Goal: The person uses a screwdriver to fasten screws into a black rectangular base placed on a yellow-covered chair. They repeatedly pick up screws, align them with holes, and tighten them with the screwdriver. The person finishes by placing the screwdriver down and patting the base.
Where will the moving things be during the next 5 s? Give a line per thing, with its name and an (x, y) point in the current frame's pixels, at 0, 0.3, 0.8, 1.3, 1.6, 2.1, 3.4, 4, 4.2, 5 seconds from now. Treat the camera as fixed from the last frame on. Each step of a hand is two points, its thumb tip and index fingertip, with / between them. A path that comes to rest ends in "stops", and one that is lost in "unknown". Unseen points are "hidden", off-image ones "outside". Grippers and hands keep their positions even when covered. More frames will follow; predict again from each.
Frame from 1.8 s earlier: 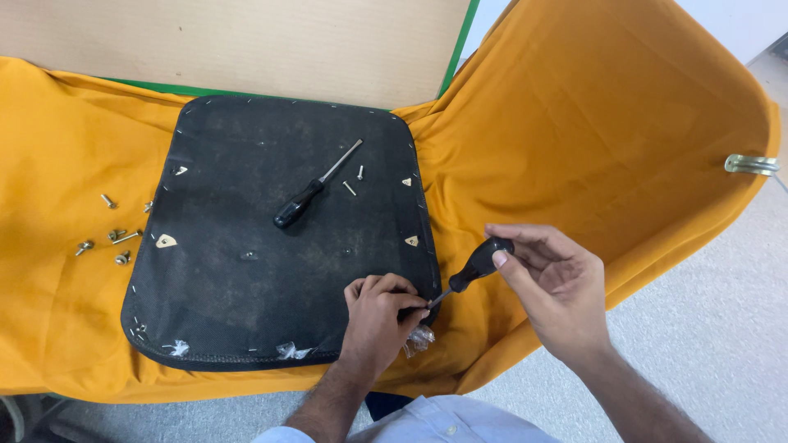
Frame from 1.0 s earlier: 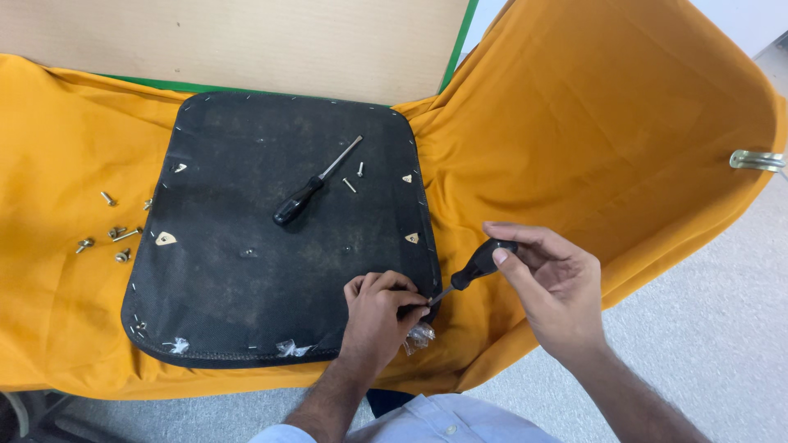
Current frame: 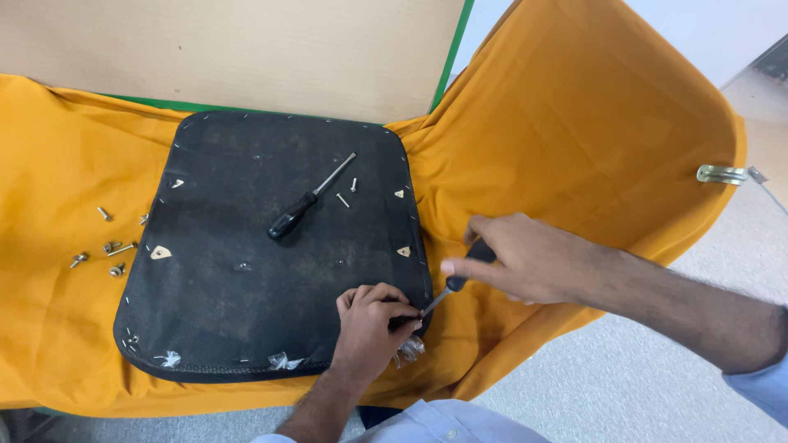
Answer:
black-handled screwdriver: (461, 277) (453, 278) (460, 291) (468, 294) (464, 290) (469, 290) (467, 292) (462, 276) (465, 285) (466, 278)
right hand: (467, 270)/(491, 257) (459, 298)/(438, 260) (468, 291)/(485, 286) (475, 308)/(453, 295) (485, 304)/(460, 294) (489, 287)/(499, 268) (494, 291)/(501, 283) (474, 294)/(466, 253) (476, 296)/(470, 275) (482, 291)/(483, 261)

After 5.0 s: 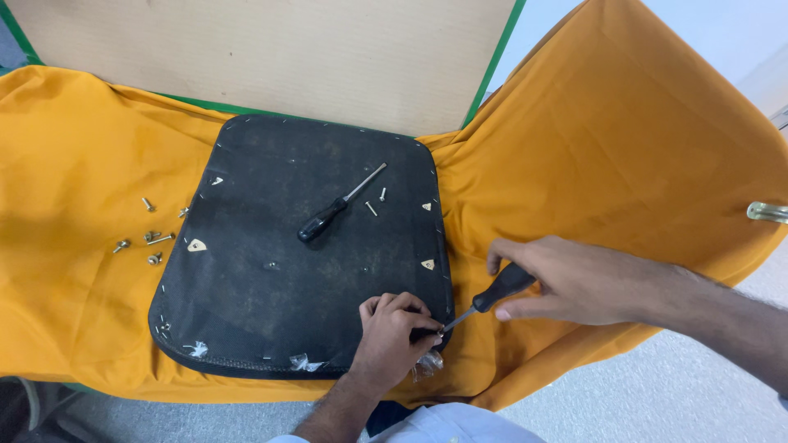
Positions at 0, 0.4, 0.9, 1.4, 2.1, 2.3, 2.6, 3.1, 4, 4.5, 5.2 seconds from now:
black-handled screwdriver: (489, 297) (492, 299) (487, 300) (491, 302) (494, 306) (497, 314) (498, 309) (497, 309) (490, 312) stops
right hand: (506, 311)/(507, 280) (518, 299)/(539, 290) (507, 314)/(482, 298) (502, 325)/(492, 286) (508, 315)/(515, 305) (512, 326)/(526, 311) (520, 320)/(536, 302) (520, 307)/(539, 304) (519, 331)/(497, 314) (530, 337)/(514, 302) (513, 337)/(480, 311)

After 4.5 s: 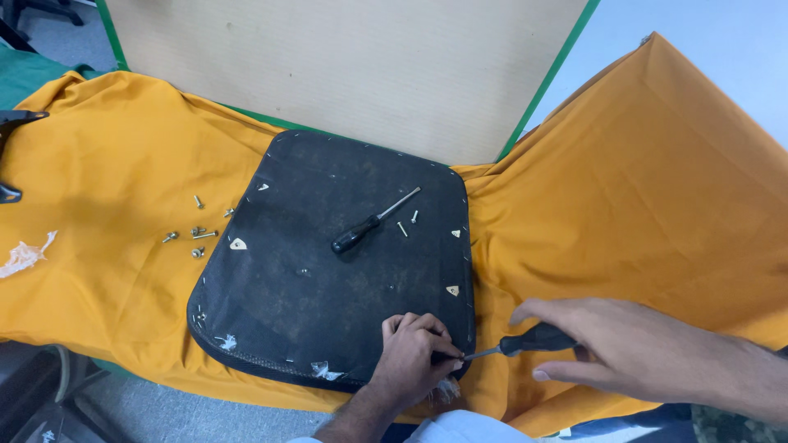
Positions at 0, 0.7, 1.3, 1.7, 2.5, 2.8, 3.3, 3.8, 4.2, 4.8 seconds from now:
right hand: (552, 371)/(538, 334) (536, 367)/(505, 338) (538, 350)/(552, 346) (540, 364)/(514, 348) (536, 347)/(551, 338) (522, 357)/(522, 318) (540, 340)/(563, 341) (542, 358)/(527, 328) (537, 346)/(557, 312) (537, 349)/(540, 330)

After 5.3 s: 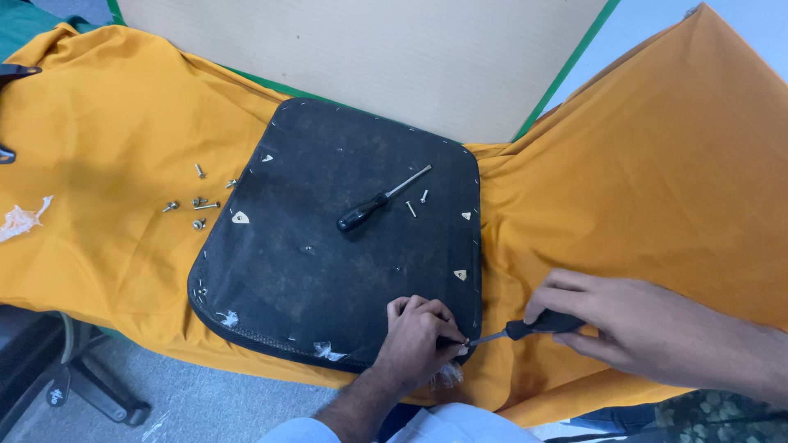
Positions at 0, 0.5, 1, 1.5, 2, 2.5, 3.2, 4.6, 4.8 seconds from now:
right hand: (551, 352)/(531, 326) (538, 350)/(529, 311) (567, 330)/(586, 332) (550, 343)/(537, 320) (545, 348)/(561, 341) (544, 355)/(531, 326) (556, 330)/(567, 325) (543, 335)/(541, 319) (532, 343)/(520, 313)

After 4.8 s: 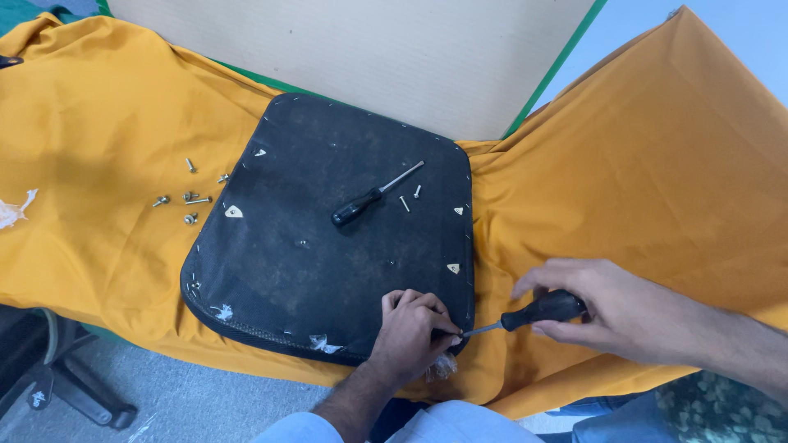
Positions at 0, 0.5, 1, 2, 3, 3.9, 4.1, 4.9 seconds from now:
right hand: (524, 328)/(511, 301) (533, 337)/(520, 321) (527, 334)/(509, 315) (551, 327)/(544, 308) (544, 328)/(517, 309) (551, 324)/(559, 317) (529, 336)/(504, 322) (519, 322)/(504, 304)

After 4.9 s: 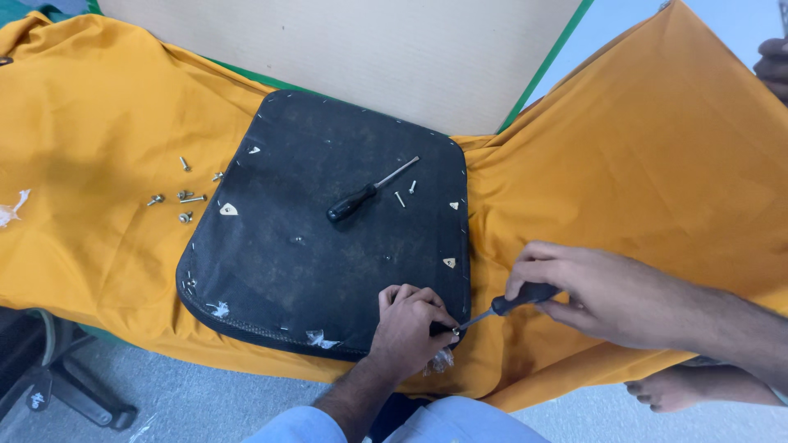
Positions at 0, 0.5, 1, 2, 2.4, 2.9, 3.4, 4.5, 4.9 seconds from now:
right hand: (514, 318)/(499, 300) (509, 318)/(493, 292) (527, 321)/(525, 285) (536, 310)/(547, 309) (545, 304)/(553, 298) (541, 307)/(546, 301) (535, 316)/(538, 301) (556, 312)/(566, 310) (540, 316)/(538, 307)

